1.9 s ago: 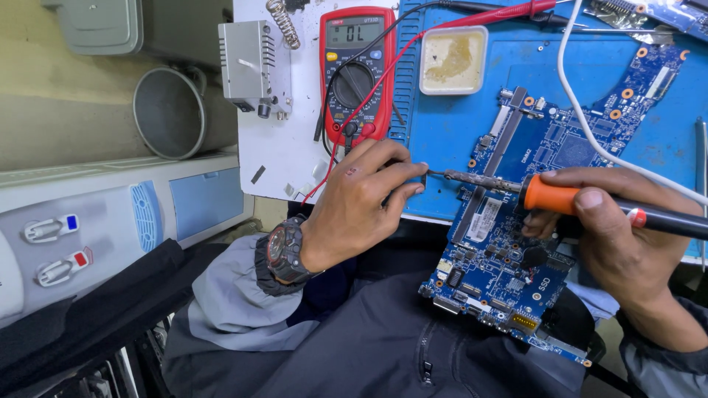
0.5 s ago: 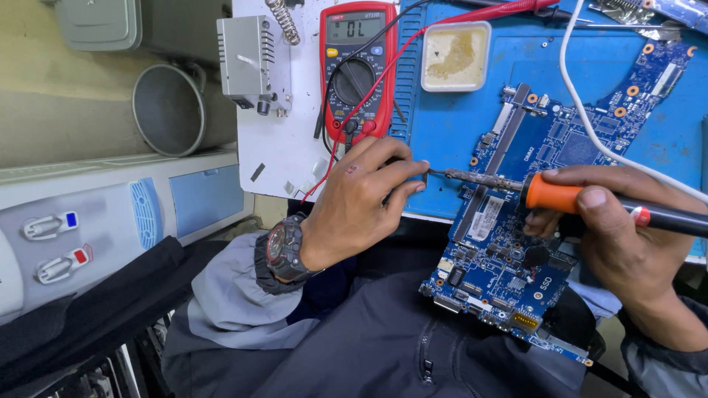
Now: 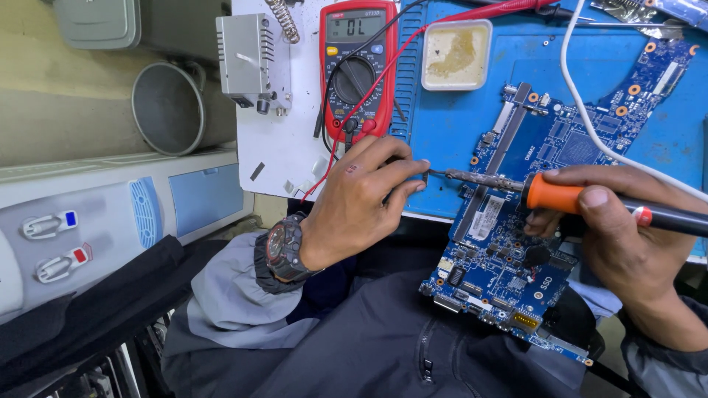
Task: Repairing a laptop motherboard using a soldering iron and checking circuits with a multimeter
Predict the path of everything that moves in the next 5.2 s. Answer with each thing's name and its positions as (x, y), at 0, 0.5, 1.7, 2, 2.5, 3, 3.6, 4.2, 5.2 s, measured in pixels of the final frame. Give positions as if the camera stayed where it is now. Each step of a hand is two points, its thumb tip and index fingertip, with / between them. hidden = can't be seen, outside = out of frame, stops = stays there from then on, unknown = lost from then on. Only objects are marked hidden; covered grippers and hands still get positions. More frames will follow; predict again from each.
orange and black soldering iron: (556, 196) (556, 200) (555, 198) (557, 194) (557, 194) (557, 194) (558, 193) (575, 192) (557, 204)
right hand: (580, 189)/(555, 176) (583, 191)/(555, 181) (581, 190)/(556, 178) (581, 188)/(555, 174) (583, 188)/(558, 174) (581, 191)/(559, 175) (584, 186)/(558, 173) (603, 188)/(570, 174) (574, 202)/(556, 186)

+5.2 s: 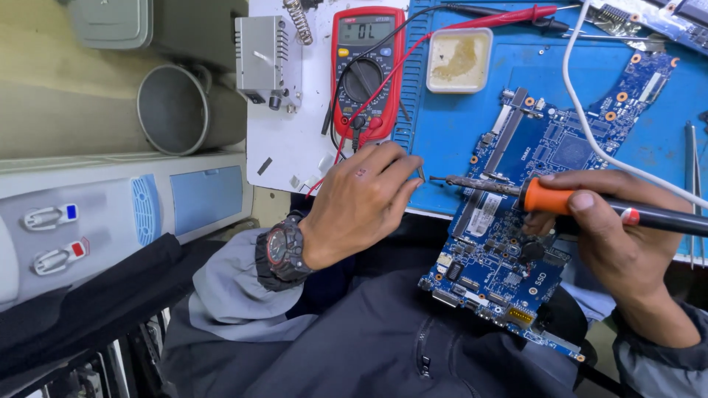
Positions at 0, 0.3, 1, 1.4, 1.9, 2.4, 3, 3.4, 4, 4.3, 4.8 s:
left hand: (416, 181)/(417, 168) (417, 180)/(418, 172) (419, 177)/(420, 169) (419, 177)/(420, 169) (418, 178)/(423, 168) (425, 179)/(429, 162) stops
right hand: (568, 196)/(551, 183) (564, 195)/(546, 180) (560, 193)/(542, 178) (559, 201)/(540, 181) (567, 195)/(549, 180) (568, 189)/(549, 174) (566, 186)/(542, 175) (565, 181)/(540, 173) (569, 189)/(543, 177) (565, 187)/(540, 177) (571, 189)/(546, 179)

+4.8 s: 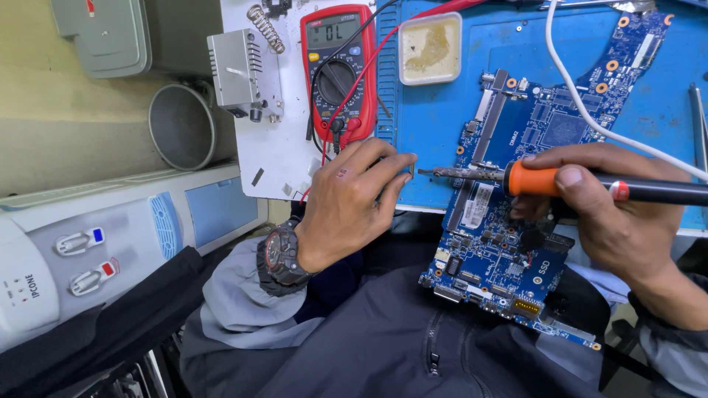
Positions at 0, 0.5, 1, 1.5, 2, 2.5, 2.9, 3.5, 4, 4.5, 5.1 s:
orange and black soldering iron: (538, 181) (534, 181) (533, 182) (530, 186) (531, 184) (597, 178) (701, 212) outside outside outside outside
small black connector strip: (413, 169) (412, 169) (413, 169) (412, 168) (412, 168) (417, 169) (421, 179) (418, 184) (418, 184) hidden hidden
blue L-shaped laptop motherboard: (517, 198) (517, 198) (517, 198) (517, 198) (517, 198) (517, 198) (517, 198) (520, 191) (513, 192) (512, 189) (525, 210)
left hand: (405, 171)/(411, 159) (406, 172)/(410, 160) (406, 172)/(410, 160) (406, 173)/(410, 160) (407, 172)/(409, 161) (408, 177)/(417, 166) (410, 182)/(424, 174) (469, 350)/(516, 289) (477, 311)/(510, 296) (526, 254)/(557, 169) (522, 223)/(530, 157)
right hand: (557, 171)/(533, 163) (553, 173)/(529, 164) (551, 174)/(531, 163) (549, 173)/(530, 169) (551, 170)/(531, 167) (640, 174)/(586, 149) outside outside outside outside outside

